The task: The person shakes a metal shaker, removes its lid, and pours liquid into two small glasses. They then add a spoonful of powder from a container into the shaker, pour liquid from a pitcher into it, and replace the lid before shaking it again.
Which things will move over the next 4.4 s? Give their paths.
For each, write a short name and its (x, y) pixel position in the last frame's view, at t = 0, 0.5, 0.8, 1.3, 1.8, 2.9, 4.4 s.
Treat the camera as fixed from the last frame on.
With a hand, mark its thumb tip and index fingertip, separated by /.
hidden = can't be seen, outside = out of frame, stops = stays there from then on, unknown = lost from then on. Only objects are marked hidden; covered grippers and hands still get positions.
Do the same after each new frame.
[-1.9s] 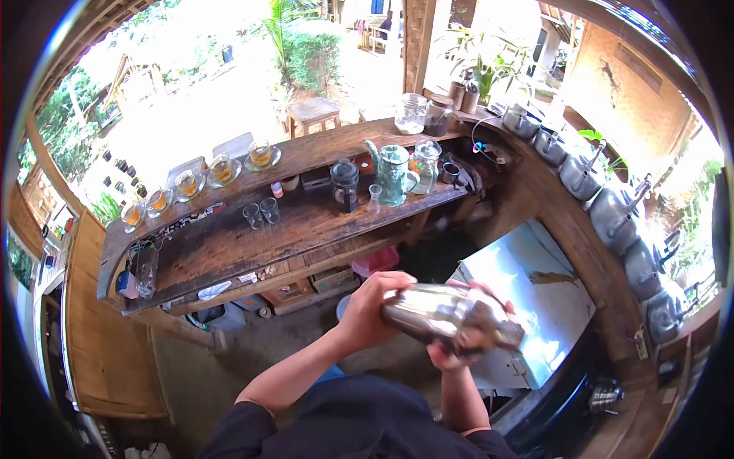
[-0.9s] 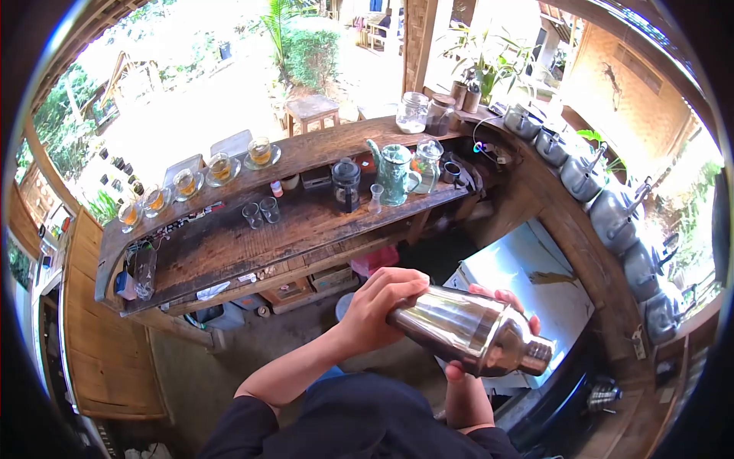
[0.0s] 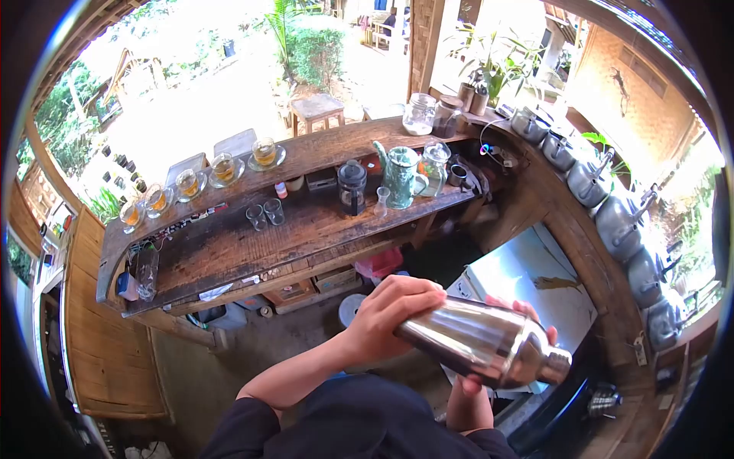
steel cocktail shaker: (478, 341) (467, 341) (447, 304) (453, 322) (448, 317) (457, 309) (410, 297)
small steel shaker cap: (555, 365) (537, 370) (503, 300) (510, 337) (510, 329) (517, 315) (449, 279)
left hand: (433, 323)/(438, 295) (427, 323)/(427, 293) (422, 324)/(409, 283) (420, 326)/(408, 284) (418, 325)/(412, 281) (425, 326)/(424, 286) (397, 327)/(392, 286)
right hand: (443, 395)/(553, 328) (431, 392)/(533, 324) (429, 326)/(485, 284) (424, 353)/(506, 298) (416, 350)/(495, 298) (427, 329)/(493, 290) (392, 313)/(434, 277)

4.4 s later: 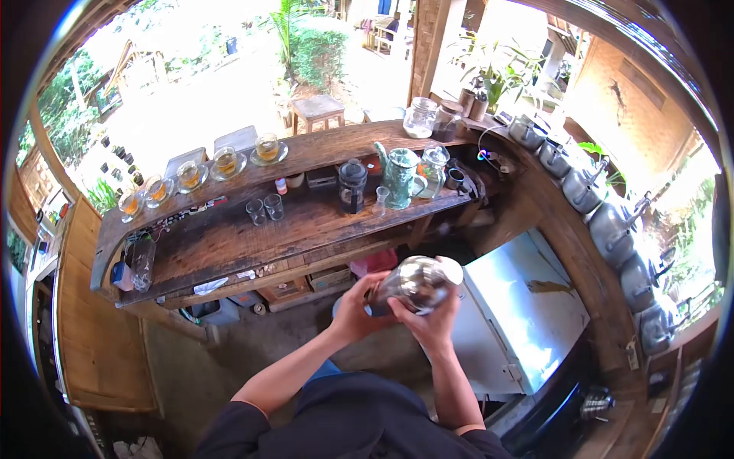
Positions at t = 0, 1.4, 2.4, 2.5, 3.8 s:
steel cocktail shaker: (411, 288) (413, 292) (399, 295) (376, 301) (289, 192)
small steel shaker cap: (448, 272) (449, 275) (427, 278) (395, 278) (294, 182)
left hand: (397, 319)/(393, 278) (400, 325)/(389, 279) (388, 328)/(382, 291) (375, 331)/(361, 298) (293, 196)/(284, 179)
right hand: (394, 302)/(434, 268) (396, 309)/(441, 271) (381, 313)/(418, 279) (365, 309)/(391, 284) (281, 205)/(299, 180)

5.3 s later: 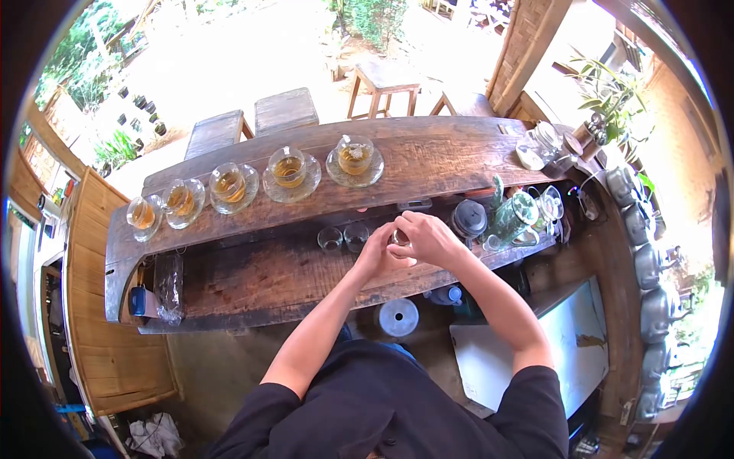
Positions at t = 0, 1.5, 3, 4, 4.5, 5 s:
steel cocktail shaker: (399, 240) (399, 255) (397, 244) (401, 242) stops
left hand: (413, 261)/(407, 233) (410, 274)/(397, 234) (386, 292)/(367, 246) stops
right hand: (393, 247)/(405, 234) (379, 279)/(413, 239) (395, 259)/(381, 219) (395, 254)/(377, 216) stops

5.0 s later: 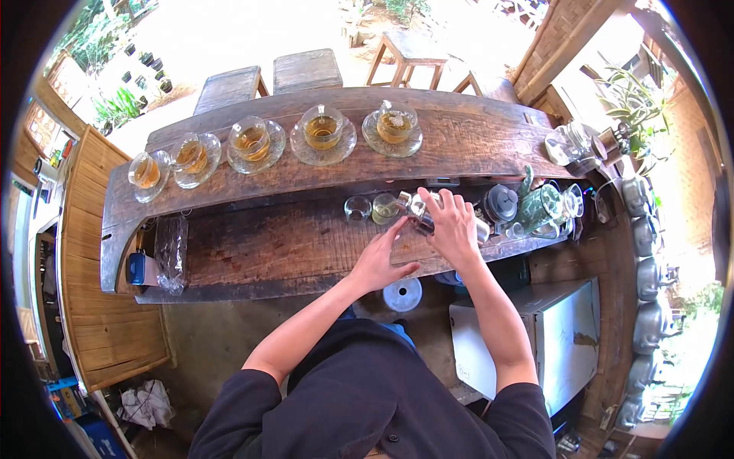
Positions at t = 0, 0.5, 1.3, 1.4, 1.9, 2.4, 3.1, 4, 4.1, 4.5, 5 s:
steel cocktail shaker: (443, 219) (444, 220) (444, 219) (444, 219) (443, 219) (443, 218) (407, 219) (412, 214) stops
left hand: (419, 268)/(404, 216) (420, 269)/(405, 218) (421, 269)/(405, 219) (421, 269)/(406, 219) (421, 269)/(405, 219) (420, 269)/(404, 219) (402, 265)/(383, 218) (396, 263)/(374, 219) stops
right hand: (435, 233)/(423, 189) (435, 233)/(423, 190) (436, 232)/(424, 190) (436, 232)/(424, 190) (435, 232)/(423, 190) (435, 231)/(421, 191) (408, 239)/(405, 193) (407, 221)/(386, 189) (407, 225)/(387, 188) (406, 220)/(385, 187) (410, 215)/(386, 185)

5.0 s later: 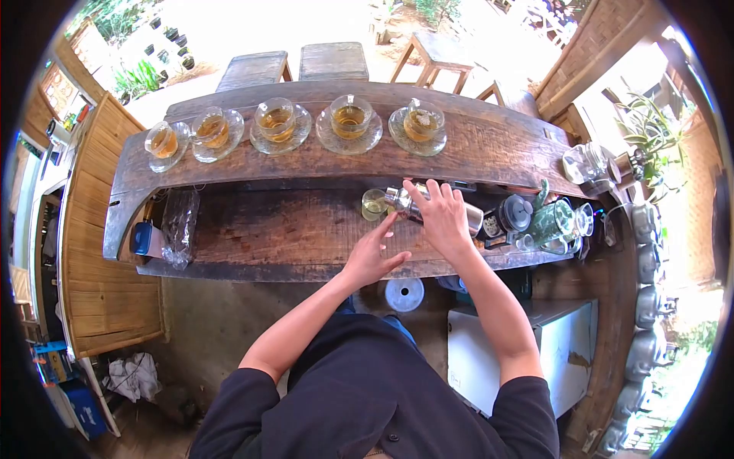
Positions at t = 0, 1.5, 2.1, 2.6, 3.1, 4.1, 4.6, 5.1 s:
steel cocktail shaker: (434, 210) (435, 206) (434, 206) (436, 217) (452, 218) (453, 215) (434, 213) (427, 207)
left hand: (410, 257)/(394, 212) (412, 256)/(396, 209) (411, 255)/(394, 209) (420, 255)/(403, 209) (429, 259)/(416, 212) (430, 257)/(418, 212) (414, 252)/(397, 211) (405, 249)/(387, 213)
right hand: (428, 213)/(409, 181) (429, 207)/(408, 179) (427, 209)/(407, 178) (431, 230)/(426, 185) (446, 223)/(434, 187) (446, 221)/(433, 185) (428, 225)/(418, 182) (414, 209)/(399, 184)

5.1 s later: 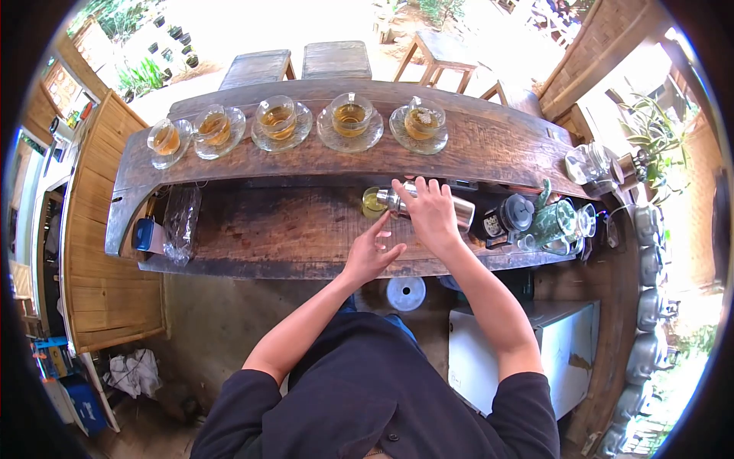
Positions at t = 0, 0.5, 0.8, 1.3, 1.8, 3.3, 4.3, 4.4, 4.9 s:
steel cocktail shaker: (427, 205) (428, 205) (440, 213) (452, 231) (455, 229) (469, 239) stops
small clear measuring cup: (526, 242) (526, 242) (526, 242) (526, 242) (526, 242) (525, 243) (549, 265) (554, 267) (563, 281)
glass pitcher with orange print: (581, 223) (581, 223) (581, 223) (581, 223) (581, 223) (581, 228) (582, 270) (584, 279) (587, 305)
left hand: (404, 248)/(387, 211) (405, 247)/(389, 211) (425, 251)/(413, 205) (442, 257)/(428, 222) (445, 251)/(431, 220) (533, 253)/(521, 228) (555, 273)/(553, 256) (558, 275)/(555, 258) (563, 289)/(563, 276)
right hand: (414, 207)/(399, 182) (414, 207)/(399, 178) (417, 235)/(453, 195) (422, 242)/(463, 215) (428, 242)/(464, 213) (584, 238)/(575, 246) (594, 275)/(586, 286) (596, 282)/(589, 294) (593, 301)/(595, 313)

